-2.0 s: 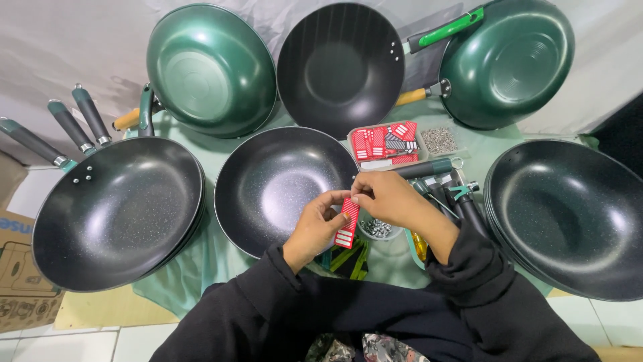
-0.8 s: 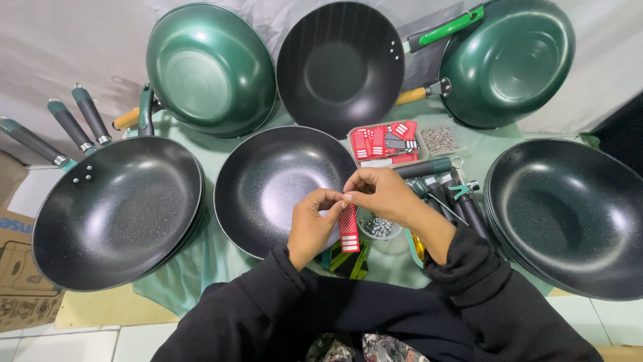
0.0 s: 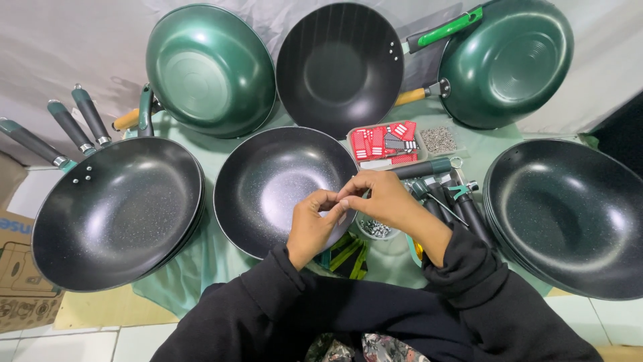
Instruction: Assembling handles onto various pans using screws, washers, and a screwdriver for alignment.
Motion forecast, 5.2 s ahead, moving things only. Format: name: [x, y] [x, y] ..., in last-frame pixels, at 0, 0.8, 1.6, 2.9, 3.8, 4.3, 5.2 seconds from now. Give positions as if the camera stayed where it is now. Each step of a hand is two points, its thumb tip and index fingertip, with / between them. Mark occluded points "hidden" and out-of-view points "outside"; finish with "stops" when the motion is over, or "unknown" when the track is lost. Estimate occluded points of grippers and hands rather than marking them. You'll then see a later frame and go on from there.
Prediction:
red patterned tag with white stripes: hidden [343, 207] [361, 186] [452, 198] hidden hidden hidden
left hand: [349, 203]/[345, 204] [339, 196]/[341, 191] [355, 178]/[350, 175] [452, 183]/[455, 179] [454, 166]/[454, 164] [455, 166]/[453, 164] [455, 161]/[451, 160]
right hand: [345, 203]/[342, 198] [348, 190]/[346, 187] [371, 169]/[372, 165] [464, 178]/[464, 175] [466, 169]/[467, 160] [462, 170]/[467, 155] [460, 164]/[459, 160]

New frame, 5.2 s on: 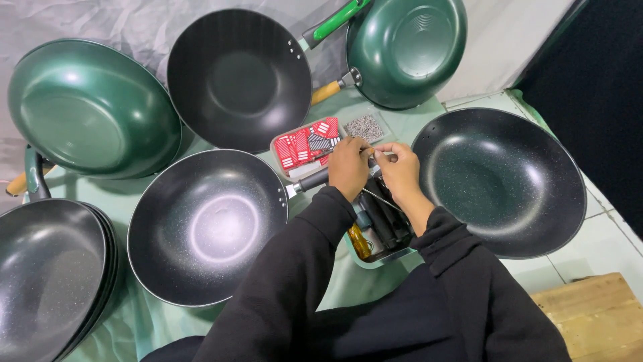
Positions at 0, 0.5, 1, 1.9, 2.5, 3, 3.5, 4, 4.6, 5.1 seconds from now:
left hand: [372, 152]/[368, 152] [369, 152]/[371, 149] [369, 154]/[370, 150] [366, 155]/[367, 152] [368, 158]/[368, 141] [371, 158]/[370, 140] [369, 156]/[366, 139] [369, 155]/[367, 143] [370, 155]/[367, 149] [373, 157]/[371, 153]

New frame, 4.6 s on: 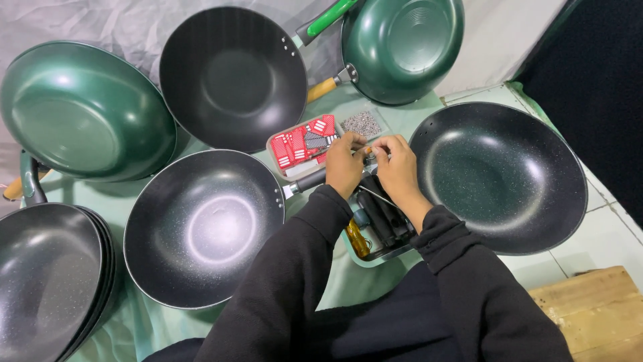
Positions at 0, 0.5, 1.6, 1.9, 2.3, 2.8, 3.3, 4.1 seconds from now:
left hand: [368, 152]/[364, 146] [371, 153]/[369, 150] [368, 153]/[366, 144] [370, 154]/[367, 145] [371, 156]/[367, 145] [372, 155]/[369, 141] [371, 155]/[368, 138] [352, 152]/[348, 140]
right hand: [373, 148]/[375, 147] [374, 148]/[375, 147] [376, 150]/[378, 150] [376, 149]/[378, 150] [377, 149]/[379, 149] [379, 148]/[379, 150] [379, 147]/[376, 147] [367, 178]/[377, 144]

